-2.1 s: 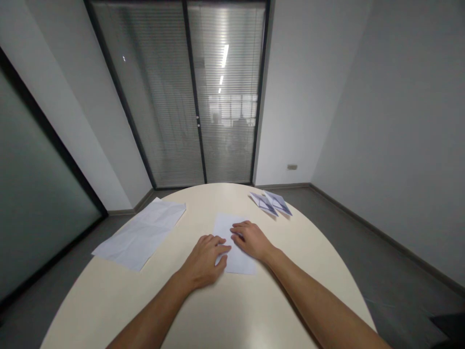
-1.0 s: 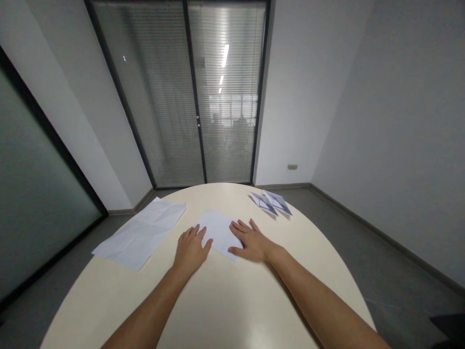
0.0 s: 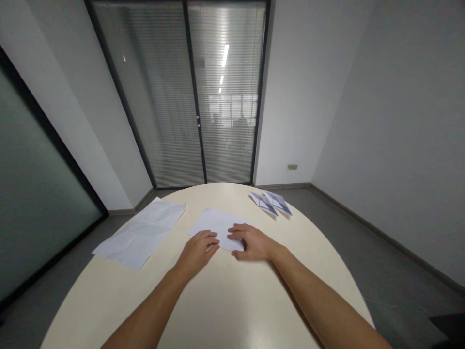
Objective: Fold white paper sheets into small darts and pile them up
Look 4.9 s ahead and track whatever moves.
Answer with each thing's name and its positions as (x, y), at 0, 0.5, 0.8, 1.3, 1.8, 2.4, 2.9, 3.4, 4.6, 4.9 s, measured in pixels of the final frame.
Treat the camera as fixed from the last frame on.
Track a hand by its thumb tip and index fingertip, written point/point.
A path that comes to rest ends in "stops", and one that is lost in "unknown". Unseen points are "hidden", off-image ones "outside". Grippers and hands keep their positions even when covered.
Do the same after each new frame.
left hand: (217, 245)/(220, 244) (218, 245)/(221, 245) (217, 244)/(220, 243) (216, 242)/(217, 245) (217, 245)/(224, 241) (225, 245)/(231, 241) (225, 251)/(232, 247) (222, 260)/(230, 246) (221, 253)/(227, 239) (224, 255)/(227, 242)
right hand: (235, 256)/(227, 238) (236, 250)/(230, 244) (235, 250)/(233, 245) (237, 234)/(234, 232) (241, 232)/(233, 225) (227, 244)/(228, 228) (229, 254)/(227, 229) (233, 246)/(237, 222) (236, 237)/(231, 231) (234, 239)/(229, 234)

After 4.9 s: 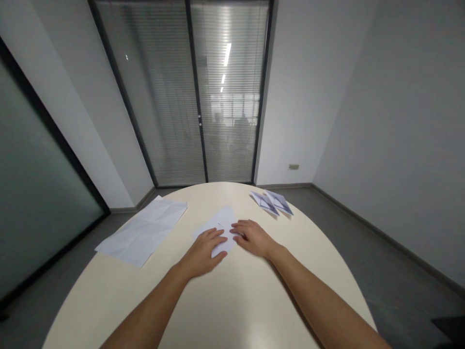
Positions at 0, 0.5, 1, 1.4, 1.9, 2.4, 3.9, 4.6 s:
left hand: (224, 253)/(227, 240) (225, 260)/(228, 245) (223, 253)/(226, 241) (223, 250)/(225, 242) (219, 240)/(220, 244) (213, 235)/(215, 230) (220, 242)/(222, 234) (218, 240)/(216, 228)
right hand: (234, 238)/(229, 233) (237, 233)/(231, 231) (233, 248)/(229, 240) (233, 243)/(231, 241) (234, 241)/(233, 241) (235, 236)/(233, 238) (232, 247)/(223, 246) (232, 249)/(222, 241)

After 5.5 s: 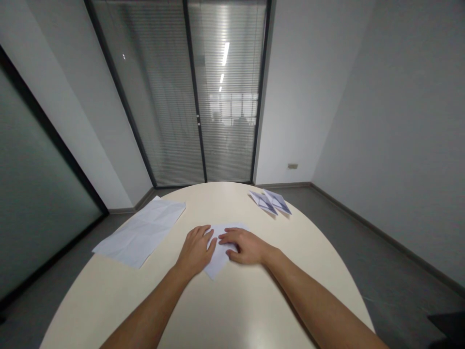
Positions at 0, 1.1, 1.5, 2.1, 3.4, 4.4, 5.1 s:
white paper sheet being folded: (220, 246) (224, 238) stops
left hand: (214, 239)/(216, 232) (221, 251)/(222, 240) (219, 249)/(221, 242) (216, 242)/(219, 243) (205, 238)/(210, 232) (223, 254)/(227, 239) (223, 252)/(227, 234)
right hand: (229, 254)/(218, 244) (231, 250)/(228, 229) (233, 247)/(229, 235) (233, 240)/(230, 238) (238, 235)/(230, 224) (237, 233)/(229, 231) (227, 240)/(225, 226)

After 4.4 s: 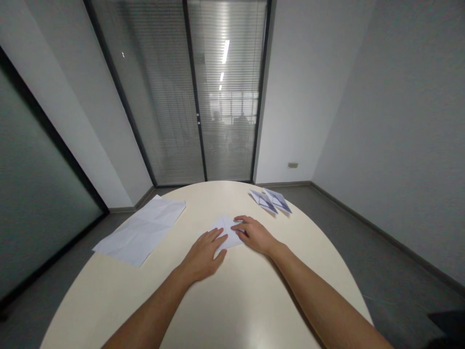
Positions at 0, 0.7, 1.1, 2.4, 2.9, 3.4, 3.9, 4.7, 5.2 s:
white paper sheet being folded: (225, 236) (225, 234) (225, 234) (221, 239) (221, 240) (222, 244) (221, 246) (224, 234) (225, 230)
left hand: (224, 252)/(228, 237) (224, 249)/(228, 232) (223, 246)/(226, 232) (217, 241)/(220, 235) (216, 241)/(220, 237) (220, 244)/(221, 241) (222, 246)/(223, 243) (223, 249)/(229, 240) (217, 242)/(222, 241)
right hand: (238, 231)/(230, 229) (229, 238)/(227, 224) (232, 235)/(230, 224) (233, 243)/(227, 239) (234, 242)/(229, 244) (238, 231)/(229, 227) (239, 230)/(232, 229) (236, 241)/(231, 241) (234, 235)/(228, 234)

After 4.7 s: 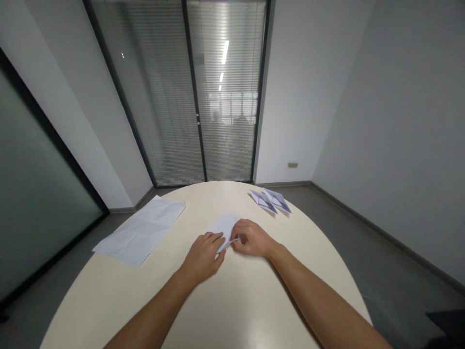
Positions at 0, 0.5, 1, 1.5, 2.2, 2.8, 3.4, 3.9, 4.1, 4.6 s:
white paper sheet being folded: (224, 236) (225, 232) (224, 229) (224, 228) (223, 227) (224, 238) (235, 240) (237, 239) (235, 238) (232, 239)
left hand: (223, 251)/(229, 242) (217, 244)/(222, 243) (214, 237)/(216, 238) (210, 234)/(212, 235) (205, 229)/(205, 223) (206, 238)/(209, 228) (221, 249)/(231, 240) (203, 238)/(210, 226) (222, 245)/(228, 229) (232, 260)/(232, 238)
right hand: (236, 243)/(231, 243) (234, 236)/(228, 236) (237, 233)/(234, 233) (239, 227)/(240, 227) (244, 217)/(243, 219) (245, 224)/(243, 225) (228, 239)/(225, 226) (234, 235)/(234, 221) (233, 237)/(233, 222) (240, 232)/(238, 219)

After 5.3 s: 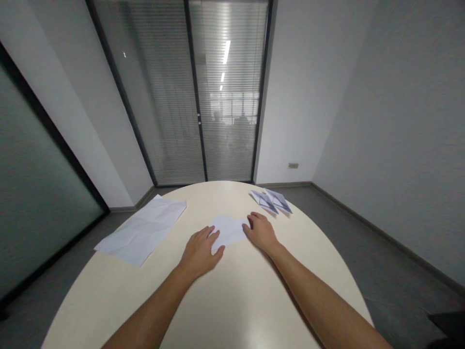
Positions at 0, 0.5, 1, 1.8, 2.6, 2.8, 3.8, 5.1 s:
left hand: (222, 247)/(220, 233) (222, 246)/(221, 232) (206, 234)/(205, 229) (206, 235)/(201, 231) (205, 234)/(204, 237) (205, 235)/(205, 239) (224, 241)/(218, 232) (217, 239)/(220, 233)
right hand: (245, 224)/(247, 222) (245, 224)/(246, 219) (245, 224)/(245, 220) (247, 225)/(243, 218) (245, 224)/(241, 222) (244, 224)/(240, 223) (230, 241)/(237, 219) (232, 241)/(233, 221)

